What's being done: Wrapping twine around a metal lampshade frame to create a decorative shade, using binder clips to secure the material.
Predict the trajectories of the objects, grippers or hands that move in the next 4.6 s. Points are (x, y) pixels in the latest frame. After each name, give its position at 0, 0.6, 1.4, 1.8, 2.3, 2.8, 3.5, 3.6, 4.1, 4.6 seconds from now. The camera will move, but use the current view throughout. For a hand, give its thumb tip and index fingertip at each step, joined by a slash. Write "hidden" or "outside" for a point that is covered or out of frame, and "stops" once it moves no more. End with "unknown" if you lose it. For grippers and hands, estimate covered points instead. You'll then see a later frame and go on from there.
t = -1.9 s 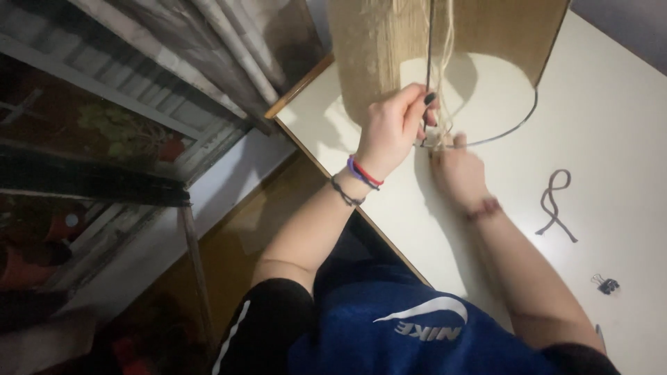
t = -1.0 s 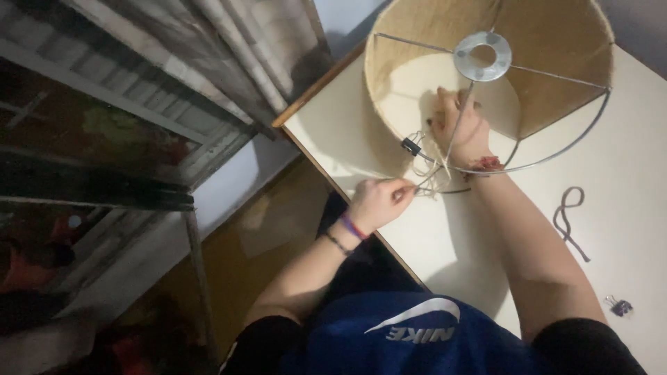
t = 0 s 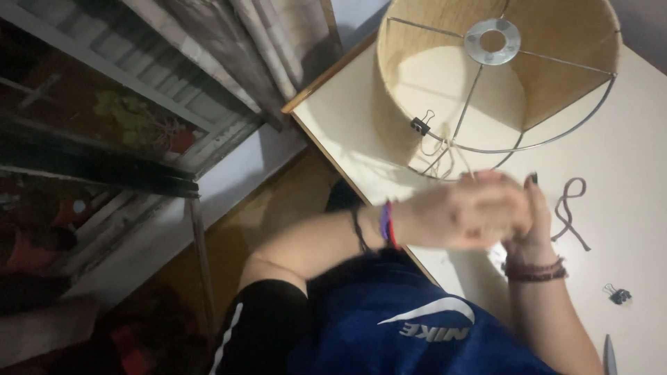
twine-wrapped metal lampshade frame: (482, 78) (482, 78) (482, 60) (483, 65) (486, 82) (488, 77) stops
ball of beige twine: (495, 217) (463, 213) (459, 174) (466, 105) (471, 96) (456, 83) (472, 243) (448, 232) (428, 193) (438, 213)
left hand: (504, 231)/(522, 206) (460, 212)/(464, 193) (456, 114)/(462, 117) (436, 152)/(443, 152) (428, 168)/(436, 165) (445, 94)/(444, 59) (470, 250)/(493, 235) (445, 239)/(460, 232) (430, 202)/(427, 178) (440, 169)/(434, 156)
right hand: (523, 187)/(494, 188) (460, 232)/(479, 191) (456, 187)/(462, 173) (451, 121)/(478, 88) (486, 158)/(497, 142) (448, 94)/(451, 65) (524, 179)/(459, 176) (521, 185)/(473, 184) (504, 207)/(506, 206) (443, 229)/(434, 212)

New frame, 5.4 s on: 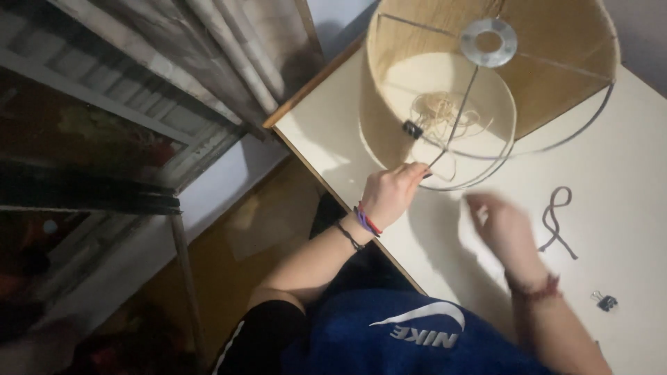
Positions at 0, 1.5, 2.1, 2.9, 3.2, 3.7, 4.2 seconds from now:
twine-wrapped metal lampshade frame: (474, 83) (472, 121) stops
ball of beige twine: (436, 108) (449, 250) (433, 226) (446, 232) (448, 227) (436, 239) (436, 248)
left hand: (424, 172)/(428, 169) (446, 276)/(467, 243) (446, 249)/(445, 209) (450, 248)/(437, 250) (430, 244)/(442, 249) (438, 254)/(441, 248) (440, 266)/(439, 247)
right hand: (466, 210)/(466, 193) (516, 230)/(513, 227) (465, 240)/(468, 236) (466, 239)/(467, 235) (469, 240)/(471, 234) (449, 244)/(453, 243) (454, 255)/(450, 248)

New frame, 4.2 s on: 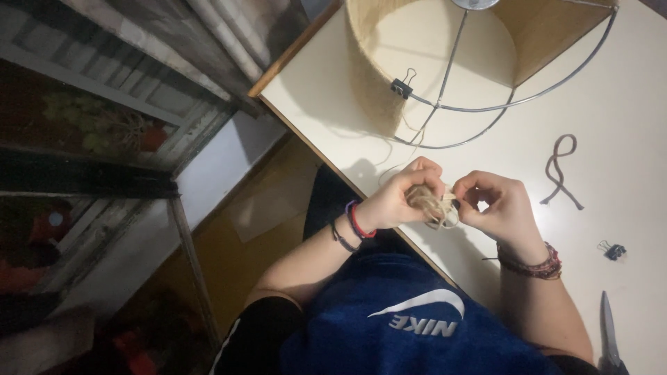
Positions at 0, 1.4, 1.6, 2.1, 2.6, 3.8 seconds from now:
ball of beige twine: (438, 202) (460, 189) (456, 192) (481, 174) (549, 181) hidden
left hand: (442, 219)/(441, 199) (469, 230)/(476, 160) (470, 209)/(475, 191) (430, 185)/(428, 194) (409, 213)/(426, 202) (392, 127)/(404, 126)
right hand: (457, 206)/(452, 199) (484, 192)/(486, 192) (488, 198)/(484, 196) (497, 189)/(498, 185) (560, 196)/(564, 193) (499, 177)/(504, 165)

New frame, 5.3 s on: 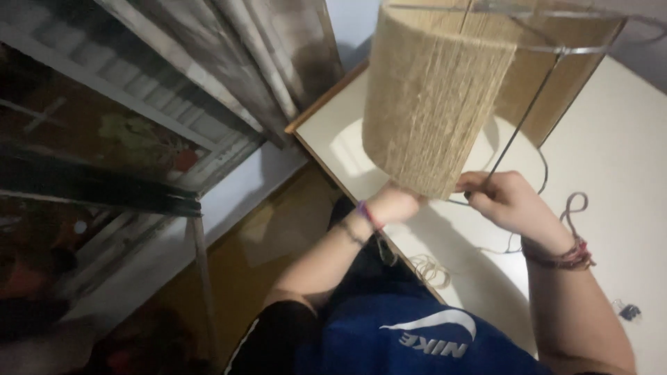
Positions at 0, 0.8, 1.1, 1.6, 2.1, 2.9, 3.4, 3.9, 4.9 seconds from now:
twine-wrapped metal lampshade frame: (474, 99) (496, 98) (487, 99) (490, 97) (484, 89) (483, 93) (483, 82) (480, 88) (488, 81)
ball of beige twine: hidden hidden hidden hidden hidden hidden (538, 223) (538, 200) hidden
left hand: (426, 209)/(429, 207) (525, 18)/(484, 41) (478, 67)/(465, 69) (533, 22)/(517, 49) (519, 62)/(524, 73) (455, 191)/(457, 197) (446, 179)/(452, 184) (445, 186)/(449, 192) (448, 179)/(448, 194)
right hand: (474, 197)/(452, 191) (548, 83)/(513, 66) (526, 88)/(502, 62) (528, 85)/(532, 61) (531, 77)/(547, 41) (558, 52)/(596, 40) (594, 214)/(582, 212) (534, 203)/(531, 196) (576, 138)/(573, 122)

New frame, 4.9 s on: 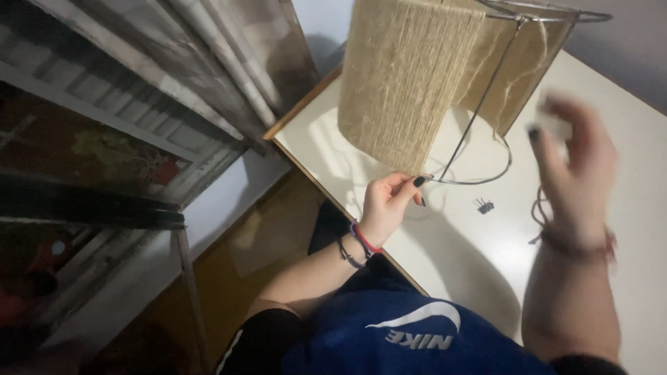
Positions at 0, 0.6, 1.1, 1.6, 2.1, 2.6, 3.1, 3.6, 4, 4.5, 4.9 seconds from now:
twine-wrapped metal lampshade frame: (450, 83) (450, 68) (447, 91) (451, 80) (449, 91) (444, 89) (443, 83) (442, 89) (451, 81) (451, 96) (450, 104)
left hand: (421, 179)/(422, 193) (419, 170)/(423, 181) (422, 186)/(420, 203) (425, 181)/(428, 192) (417, 192)/(418, 204) (410, 187)/(420, 189) (417, 181)/(416, 198) (412, 181)/(415, 185) (428, 186)/(417, 191) (478, 26)/(452, 45) (454, 60)/(443, 75)
right hand: (532, 134)/(529, 118) (513, 245)/(498, 246) (567, 115)/(550, 105) (508, 229)/(513, 216) (603, 40)/(583, 82) (620, 160)/(600, 157) (490, 201)/(512, 183) (447, 178)/(426, 174) (465, 175)/(441, 167) (487, 101)/(464, 98) (496, 56)/(468, 36)

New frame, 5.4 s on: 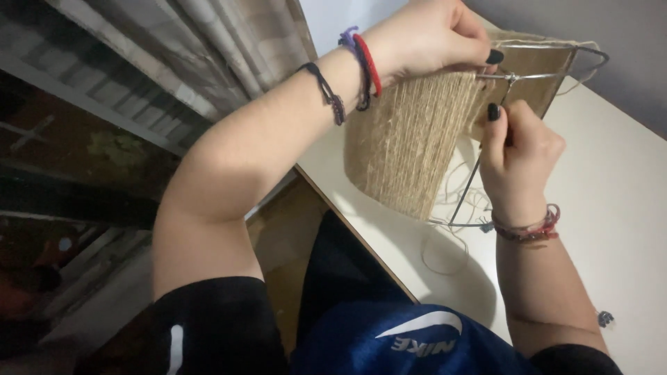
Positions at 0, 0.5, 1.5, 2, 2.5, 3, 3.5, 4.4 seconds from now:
twine-wrapped metal lampshade frame: (459, 125) (453, 112) (459, 111) (455, 105) (454, 107) (449, 104) (458, 109) (501, 119)
left hand: (490, 63)/(469, 77) (475, 195)/(486, 192) (432, 207)/(442, 205) (423, 195)/(432, 203) (424, 198)/(429, 218) (416, 192)/(424, 196) (425, 200)/(433, 209) (420, 202)/(429, 206)
right hand: (504, 109)/(501, 135) (504, 91)/(496, 125) (542, 109)/(539, 111) (533, 223)/(543, 224) (617, 157)/(593, 150) (564, 206)/(566, 216) (529, 98)/(525, 96) (561, 184)/(552, 196)

